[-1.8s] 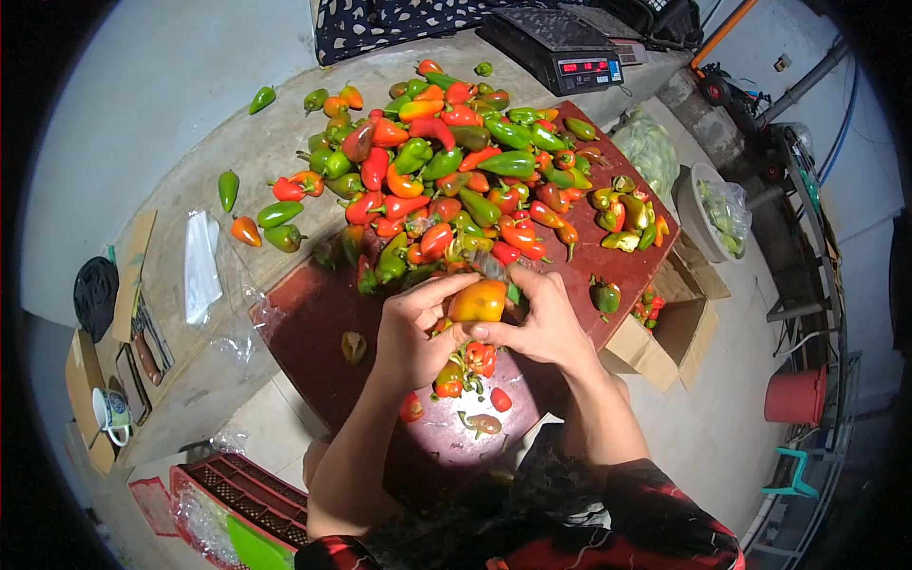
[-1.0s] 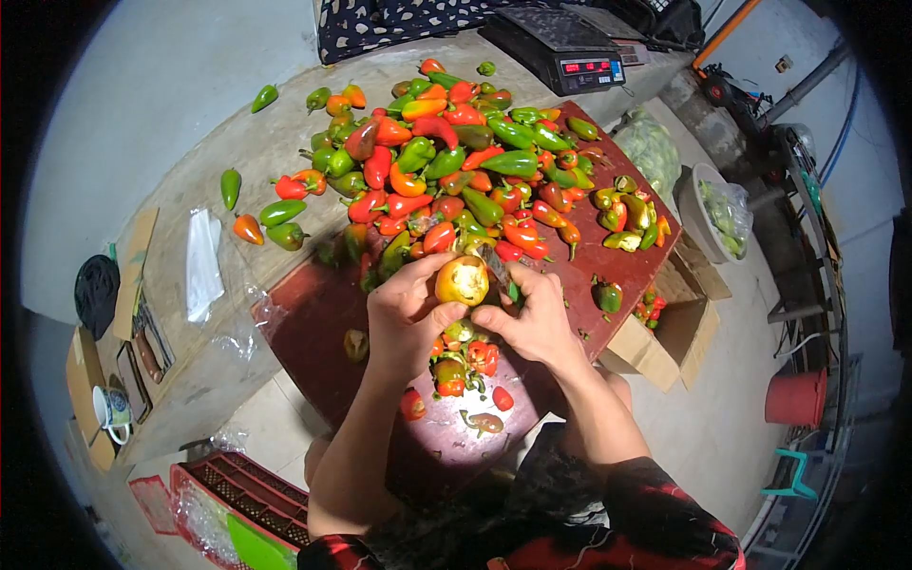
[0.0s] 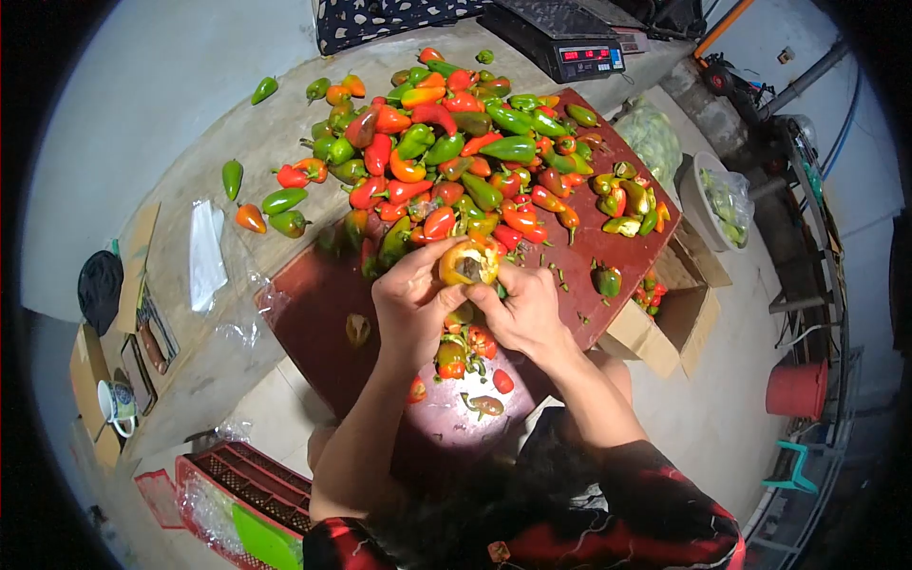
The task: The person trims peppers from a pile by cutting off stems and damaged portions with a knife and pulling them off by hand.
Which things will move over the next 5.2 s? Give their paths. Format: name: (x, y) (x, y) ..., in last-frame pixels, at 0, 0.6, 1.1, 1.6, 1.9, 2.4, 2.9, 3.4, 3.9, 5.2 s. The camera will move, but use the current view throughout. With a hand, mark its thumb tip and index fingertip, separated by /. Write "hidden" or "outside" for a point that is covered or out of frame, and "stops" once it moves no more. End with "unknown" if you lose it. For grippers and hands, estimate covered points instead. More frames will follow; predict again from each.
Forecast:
green-handled knife: (492, 284) (507, 280) (513, 281) (534, 247) (649, 188) (627, 164) (592, 125) (545, 151) (495, 245) (491, 253)
plump yellow-orange pepper: (469, 264) (437, 244) (434, 241) (501, 242) (630, 181) hidden hidden hidden hidden hidden
large green pepper: (510, 148) (510, 148) (510, 148) (510, 148) (510, 148) (510, 148) (510, 148) (515, 147) (419, 255) (446, 254)
left hand: (468, 282)/(456, 239) (431, 258)/(424, 218) (432, 256)/(422, 219) (455, 270)/(457, 235) (453, 272)/(455, 246) (449, 270)/(450, 247) (444, 270)/(446, 249) (448, 271)/(448, 248) (418, 257)/(428, 225) (444, 275)/(439, 228)
right hand: (457, 293)/(481, 281) (509, 229)/(504, 287) (510, 228)/(504, 278) (494, 261)/(502, 223) (624, 188)/(641, 183) (634, 170)/(628, 153) (577, 138)/(580, 122) (530, 169)/(543, 137) (445, 277)/(469, 229) (444, 277)/(476, 261)

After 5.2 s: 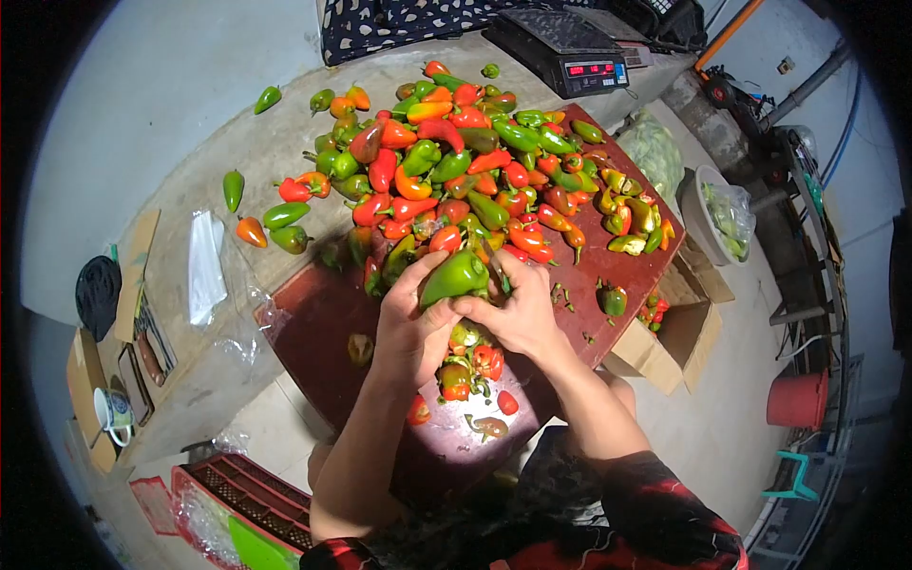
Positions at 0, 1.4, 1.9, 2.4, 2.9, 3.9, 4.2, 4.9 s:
green-handled knife: (500, 276) (581, 257) (701, 256) (584, 230) (584, 266) (505, 289) (505, 288) (523, 276)
large green pepper: (455, 278) (517, 256) hidden hidden hidden hidden hidden hidden
slender orange pepper: (553, 218) (553, 218) (553, 218) (553, 218) (537, 267) (478, 299) (480, 298) (468, 281)
left hand: (453, 300)/(447, 250) (449, 284)/(446, 263) (436, 283)/(434, 267) (443, 284)/(441, 270) (480, 302)/(469, 268) (464, 301)/(470, 286) (465, 301)/(470, 287) (456, 293)/(452, 269)
right hand: (452, 301)/(484, 284) (529, 280)/(540, 245) (688, 256)/(707, 258) (570, 248)/(584, 232) (559, 262)/(553, 262) (467, 320)/(514, 286) (468, 321)/(516, 291) (481, 299)/(501, 263)

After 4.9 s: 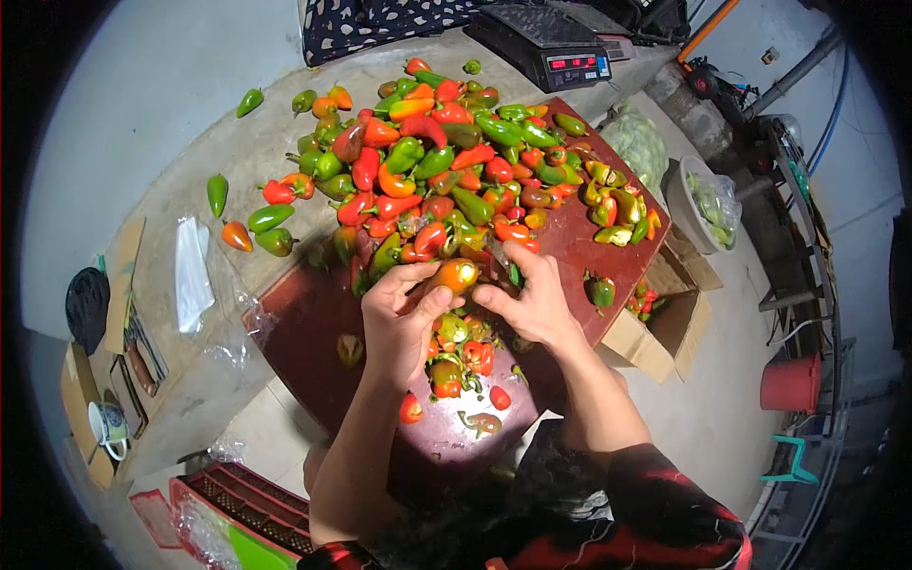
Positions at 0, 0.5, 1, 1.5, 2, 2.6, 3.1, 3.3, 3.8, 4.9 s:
green-handled knife: (510, 269) (521, 244) (527, 224) (534, 226) (521, 264) (501, 292) (499, 282) (501, 288) (501, 299) (515, 290)
slender orange pepper: (455, 276) (436, 271) (418, 284) (435, 293) (442, 309) (434, 321) (409, 307) stops
red-orange pepper: (513, 234) (511, 231) (508, 228) (512, 231) (499, 287) (475, 297) (458, 287) (465, 296) (464, 293) (461, 288)
left hand: (443, 288)/(439, 265) (433, 287)/(425, 255) (439, 285)/(434, 258) (458, 304)/(454, 269) (467, 312)/(466, 287) (481, 317)/(468, 281) (454, 298)/(450, 280) (460, 305)/(458, 290) (460, 303)/(460, 287) (465, 308)/(452, 267)
right hand: (469, 293)/(487, 257) (497, 249)/(509, 242) (519, 240)/(528, 207) (510, 249)/(525, 223) (501, 276)/(504, 280) (500, 247)/(482, 281) (458, 316)/(478, 280) (461, 327)/(485, 287) (461, 327)/(497, 296) (476, 306)/(469, 281)

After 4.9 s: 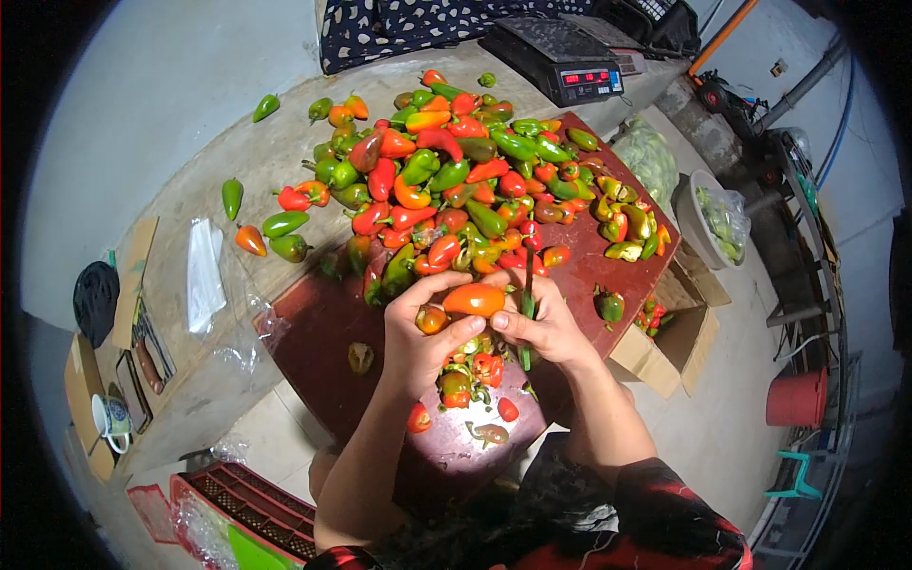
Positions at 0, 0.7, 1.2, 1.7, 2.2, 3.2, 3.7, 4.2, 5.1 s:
green-handled knife: (527, 304) (534, 298) (502, 328) (467, 337) (583, 271) (543, 241) (574, 244) (551, 280) (549, 271)
slender orange pepper: (430, 319) (433, 321) (430, 324) (454, 343) (562, 278) hidden hidden hidden hidden
red-orange pepper: (475, 301) (478, 299) (453, 303) (440, 307) (552, 251) hidden hidden hidden hidden
tapered red and yellow pepper: (556, 256) (556, 256) (556, 256) (556, 256) hidden hidden (567, 258) (504, 297) (488, 298)
left hand: (479, 320)/(467, 280) (479, 315)/(473, 285) (461, 295)/(461, 296) (412, 284)/(440, 276) (470, 293)/(478, 259) (462, 301)/(467, 286) (458, 303)/(467, 289) (502, 329)/(482, 270) (496, 326)/(480, 270)
right hand: (489, 319)/(482, 294) (485, 320)/(493, 278) (474, 330)/(478, 300) (444, 355)/(452, 290) (549, 299)/(566, 233) (551, 266)/(546, 231) (564, 260)/(562, 233) (519, 294)/(508, 265) (524, 260)/(521, 257)

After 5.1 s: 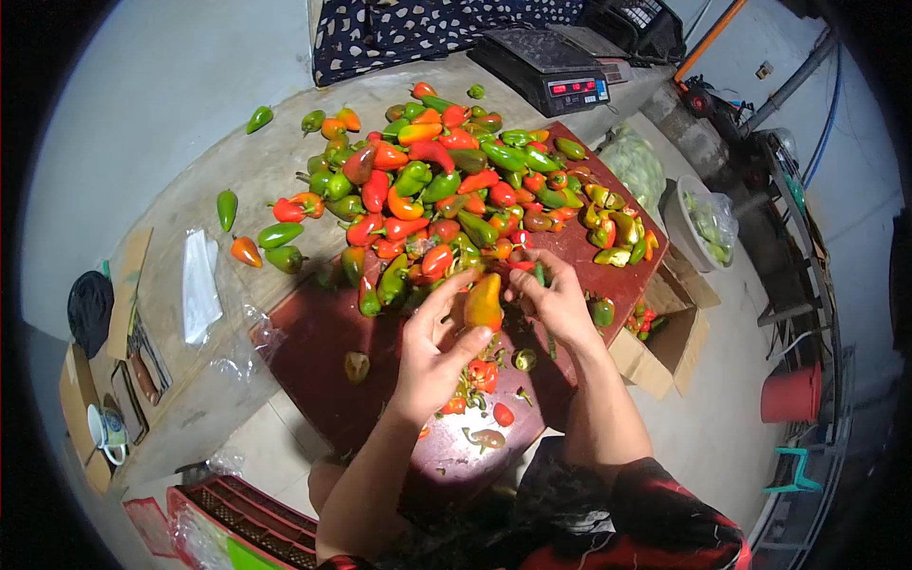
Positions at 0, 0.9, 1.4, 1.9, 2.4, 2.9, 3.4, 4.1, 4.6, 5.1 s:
green-handled knife: (540, 278) (511, 315) (515, 322) (515, 309) (521, 305) (540, 259) (539, 259) (537, 288) (516, 311) (522, 316)
tapered red and yellow pepper: (483, 304) (469, 322) (473, 327) (454, 301) (487, 314) (418, 306) (431, 332) (436, 350) (451, 362) (455, 361)
slender red pepper: (522, 266) (522, 266) (522, 266) (522, 266) (522, 266) (522, 266) (526, 267) (470, 303) (481, 316) (477, 310)
left hand: (491, 331)/(474, 277) (472, 343)/(469, 300) (473, 348)/(473, 305) (461, 326)/(444, 282) (482, 331)/(473, 301) (380, 282)/(406, 268) (417, 305)/(432, 304) (452, 302)/(464, 292) (460, 314)/(481, 301) (460, 324)/(467, 295)
right hand: (516, 267)/(513, 265) (480, 350)/(489, 318) (481, 356)/(502, 323) (471, 329)/(499, 321) (512, 288)/(507, 322) (516, 271)/(536, 266) (534, 286)/(544, 265) (492, 314)/(507, 271) (487, 334)/(491, 310) (487, 325)/(496, 322)

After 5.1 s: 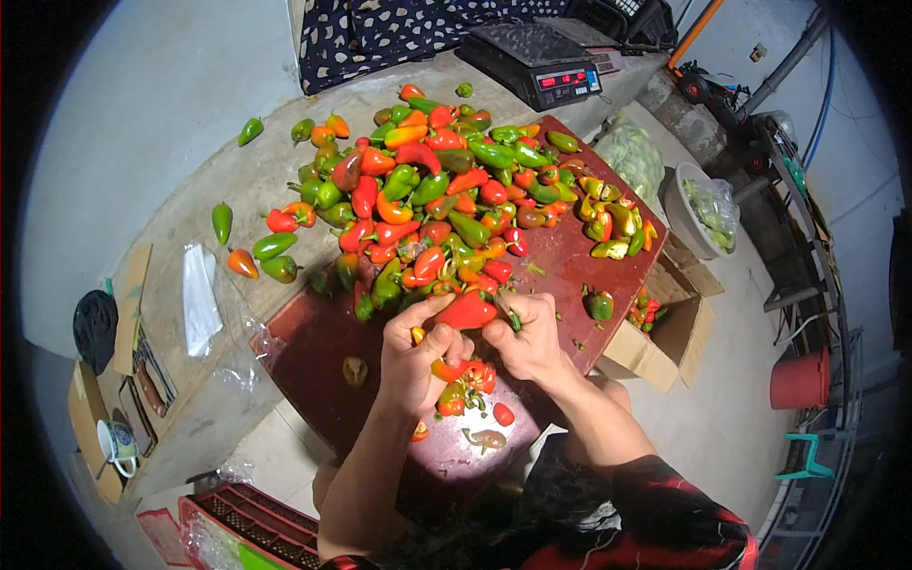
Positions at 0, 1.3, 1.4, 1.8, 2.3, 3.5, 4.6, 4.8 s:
green-handled knife: (510, 316) (524, 254) (522, 267) (502, 285) (490, 299) (487, 301) (496, 275) (513, 271)
tapered red and yellow pepper: (443, 365) (423, 356) (431, 331) (425, 344) (435, 359) (450, 358) (381, 338) (393, 339)
slender red pepper: (465, 312) (416, 305) (437, 316) (411, 305) (419, 317) (415, 322) (385, 311) (399, 313)
short red pepper: (497, 271) (497, 270) (495, 283) (441, 291) (454, 306) (448, 294) (385, 274) (398, 275)
left hand: (446, 328)/(454, 298) (448, 303)/(438, 279) (469, 322)/(458, 289) (448, 302)/(443, 279) (450, 312)/(454, 293) (444, 305)/(442, 274) (347, 286)/(364, 251) (375, 288)/(380, 255)
right hand: (473, 327)/(486, 323) (510, 277)/(515, 261) (508, 279)/(509, 280) (469, 310)/(484, 294) (448, 336)/(480, 298) (445, 312)/(469, 313) (495, 300)/(491, 266) (510, 294)/(507, 268)

